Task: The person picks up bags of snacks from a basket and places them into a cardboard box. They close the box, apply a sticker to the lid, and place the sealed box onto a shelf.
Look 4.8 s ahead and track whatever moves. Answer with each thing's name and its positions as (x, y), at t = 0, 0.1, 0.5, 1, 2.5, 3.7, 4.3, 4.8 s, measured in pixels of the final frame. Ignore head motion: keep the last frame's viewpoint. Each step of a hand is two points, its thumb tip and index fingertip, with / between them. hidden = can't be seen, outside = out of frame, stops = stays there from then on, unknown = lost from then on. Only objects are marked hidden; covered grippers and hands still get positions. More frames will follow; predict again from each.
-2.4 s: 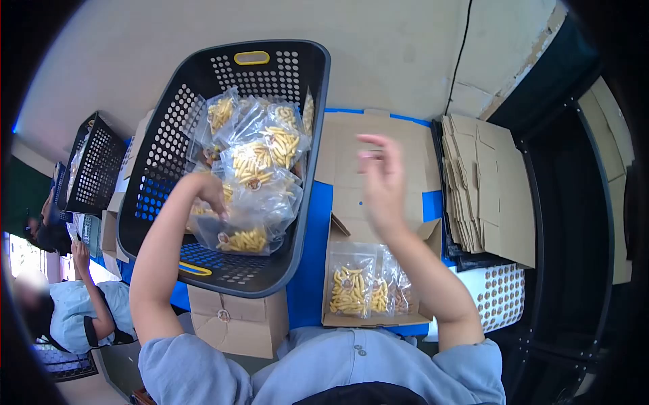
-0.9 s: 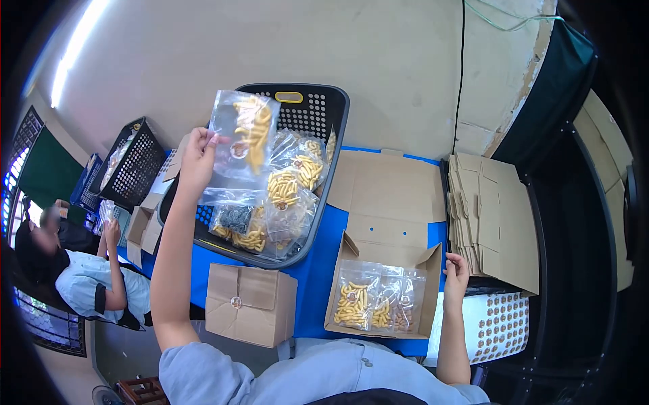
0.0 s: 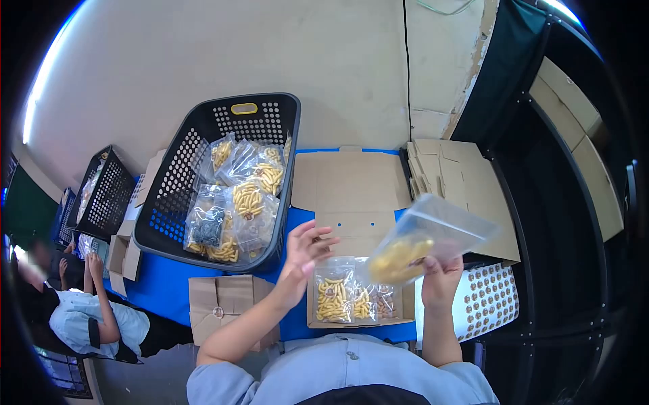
clear bag of yellow snack sticks: (424, 246) (391, 268) (342, 298) (346, 303) (345, 290) (357, 298) (379, 291) (382, 287)
left hand: (321, 267)/(313, 221) (326, 294)/(316, 242) (331, 297)/(331, 294) (335, 312)/(323, 286) (348, 333)/(335, 285) (323, 281)/(332, 285) (356, 312)/(352, 290) (354, 313)/(351, 289)
right hand: (426, 257)/(436, 245) (398, 274)/(407, 259) (349, 301)/(350, 284) (356, 309)/(351, 301) (350, 319)/(344, 294) (354, 277)/(340, 273) (391, 281)/(395, 274) (365, 303)/(372, 288)

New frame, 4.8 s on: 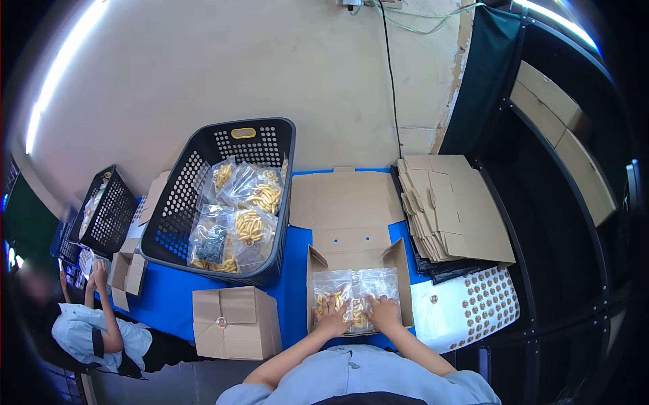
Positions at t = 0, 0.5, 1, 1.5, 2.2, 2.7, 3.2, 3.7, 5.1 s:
clear bag of brown snacks: (253, 249) (253, 249) (253, 249) (253, 249) (248, 239) (243, 232) (233, 219) (233, 192) (339, 296)
clear bag of thick yellow snack sticks: (249, 225) (249, 225) (249, 225) (226, 191) (215, 167) (215, 167) (204, 169) (208, 171) (236, 200)
left hand: (353, 323)/(349, 300) (294, 256)/(298, 244) (268, 254)/(273, 255) (235, 228)/(219, 202) (251, 263)/(247, 238) (252, 249)/(243, 240) (213, 195)/(208, 197) (200, 180)/(201, 181) (330, 286)/(329, 280)
right hand: (363, 312)/(369, 298) (355, 292)/(366, 266) (262, 200)/(253, 176) (243, 224)/(247, 213) (246, 225)/(243, 209) (245, 225)/(240, 208) (243, 221)/(239, 203) (247, 191)/(248, 175) (347, 288)/(344, 291)

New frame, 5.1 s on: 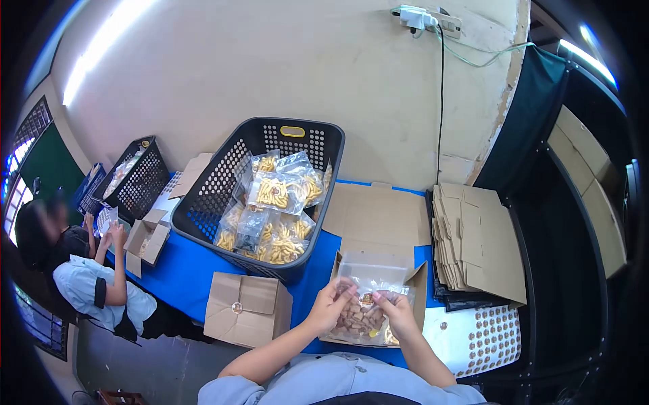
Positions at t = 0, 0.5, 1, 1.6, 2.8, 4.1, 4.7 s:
clear bag of yellow snack sticks: (396, 332) (396, 332) (396, 332) (396, 332) (396, 332) (396, 332) (400, 314)
clear bag of brown snacks: (365, 302) (368, 313) (371, 318) (373, 312) (384, 331) (371, 312) (373, 314)
left hand: (357, 291)/(356, 286) (367, 320)/(357, 293) (358, 316)/(363, 314) (379, 344)/(368, 295) (372, 293)/(381, 309) (361, 319)/(362, 300) (370, 334)/(374, 314)
right hand: (373, 296)/(368, 299) (370, 311)/(369, 311) (397, 318)/(381, 323) (375, 328)/(374, 300) (374, 343)/(368, 309) (381, 311)/(386, 302) (392, 320)/(402, 304)

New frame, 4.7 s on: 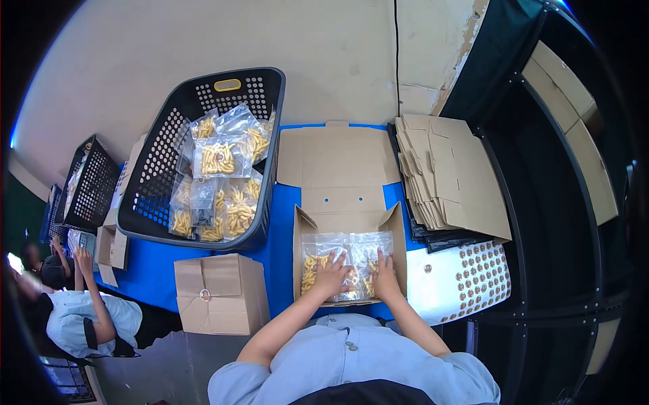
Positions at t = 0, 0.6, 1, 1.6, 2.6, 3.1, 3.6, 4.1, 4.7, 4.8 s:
clear bag of yellow snack sticks: (378, 266) (377, 266) (377, 282) stops
clear bag of brown snacks: (350, 268) (349, 268) (348, 281) stops
clear bag of thick yellow snack sticks: (221, 158) (221, 158) (221, 158) (220, 156) (209, 121) (284, 161) (307, 251) (335, 248) (320, 256) (321, 257)
left hand: (351, 290)/(351, 267) (351, 290)/(349, 263) (361, 265)/(365, 240) (211, 155)/(210, 149) (190, 121)/(185, 114) (235, 144)/(247, 119) (306, 238)/(328, 236) (326, 257)/(319, 241) (304, 265)/(298, 253) (312, 271)/(301, 254)
right hand: (371, 272)/(380, 252) (374, 277)/(392, 250) (353, 282)/(363, 259) (287, 170)/(279, 168) (235, 183)/(232, 182) (250, 210)/(244, 190) (316, 250)/(314, 228) (336, 257)/(343, 236) (322, 267)/(323, 246) (322, 270)/(320, 251)

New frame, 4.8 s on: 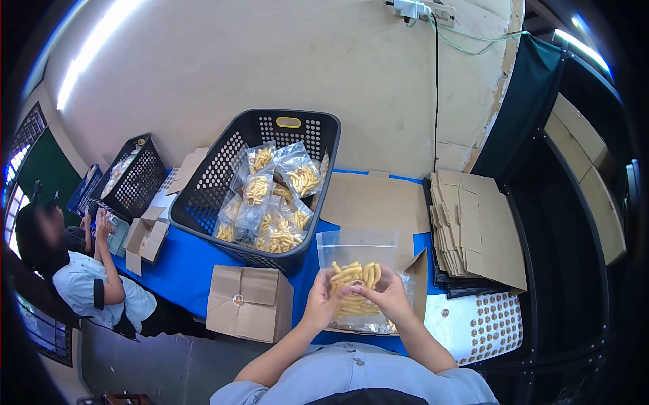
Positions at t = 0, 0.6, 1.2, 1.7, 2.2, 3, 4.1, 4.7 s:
clear bag of thick yellow snack sticks: (356, 280) (364, 279) (368, 286) (366, 299) (366, 278) (400, 278) (364, 261) (359, 265)
left hand: (349, 286)/(341, 273) (366, 291)/(352, 268) (367, 302)/(356, 274) (355, 293)/(358, 271) (373, 297)/(372, 273) (363, 301)/(384, 282) (356, 278)/(344, 257) (360, 288)/(352, 268)
right hand: (358, 285)/(358, 271) (366, 278)/(369, 266) (380, 270)/(381, 260) (387, 292)/(375, 290) (368, 297)/(374, 272) (434, 267)/(438, 253) (392, 259)/(386, 253) (381, 260)/(378, 249)

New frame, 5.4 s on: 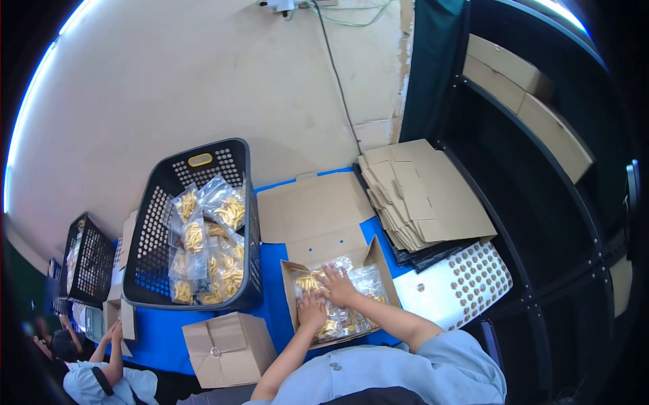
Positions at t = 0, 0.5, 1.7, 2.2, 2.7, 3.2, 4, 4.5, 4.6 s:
clear bag of dark snacks: (197, 268) (197, 268) (197, 268) (197, 268) (197, 268) hidden hidden (152, 173) (172, 174)
left hand: (324, 303)/(311, 288) (330, 308)/(319, 291) (341, 325)/(330, 306) (327, 321)/(326, 298) (186, 201)/(189, 196) (217, 248)/(212, 245) (204, 252)/(194, 247) (150, 191)/(148, 184) (161, 194)/(161, 187)
right hand: (320, 292)/(316, 273) (327, 302)/(328, 283) (337, 301)/(333, 285) (327, 299)/(327, 279) (215, 223)/(209, 218) (223, 242)/(225, 240) (223, 248)/(224, 244) (212, 201)/(210, 192) (232, 193)/(233, 177)

